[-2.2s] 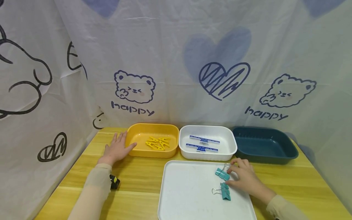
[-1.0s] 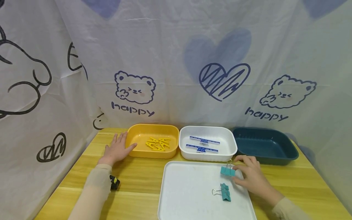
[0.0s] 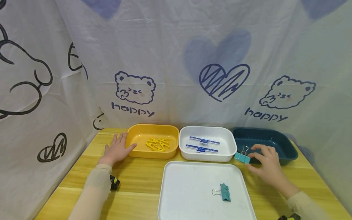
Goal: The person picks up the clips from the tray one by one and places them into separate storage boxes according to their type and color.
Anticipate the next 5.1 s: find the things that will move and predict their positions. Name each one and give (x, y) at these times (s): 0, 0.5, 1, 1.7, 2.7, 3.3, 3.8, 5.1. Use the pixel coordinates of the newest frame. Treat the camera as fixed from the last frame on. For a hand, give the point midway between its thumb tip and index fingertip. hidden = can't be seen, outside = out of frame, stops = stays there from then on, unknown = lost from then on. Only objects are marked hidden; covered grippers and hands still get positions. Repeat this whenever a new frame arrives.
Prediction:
teal binder clip: (243, 158) (247, 150) (247, 146) (246, 144) (243, 146) stops
right hand: (243, 160) (247, 153) (248, 148) (245, 146) (243, 147) (242, 148) (245, 145) (245, 155)

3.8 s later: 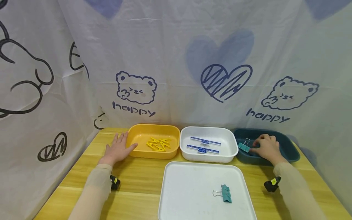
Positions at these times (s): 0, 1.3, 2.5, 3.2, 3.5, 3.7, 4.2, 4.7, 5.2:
teal binder clip: (225, 194) (225, 194) (225, 194) (225, 192) (224, 191) (224, 191) (226, 186) (234, 176) (242, 168)
right hand: (246, 146) (246, 156) (223, 181) (221, 185) (223, 186) (223, 187) (225, 183) (232, 174) (241, 167)

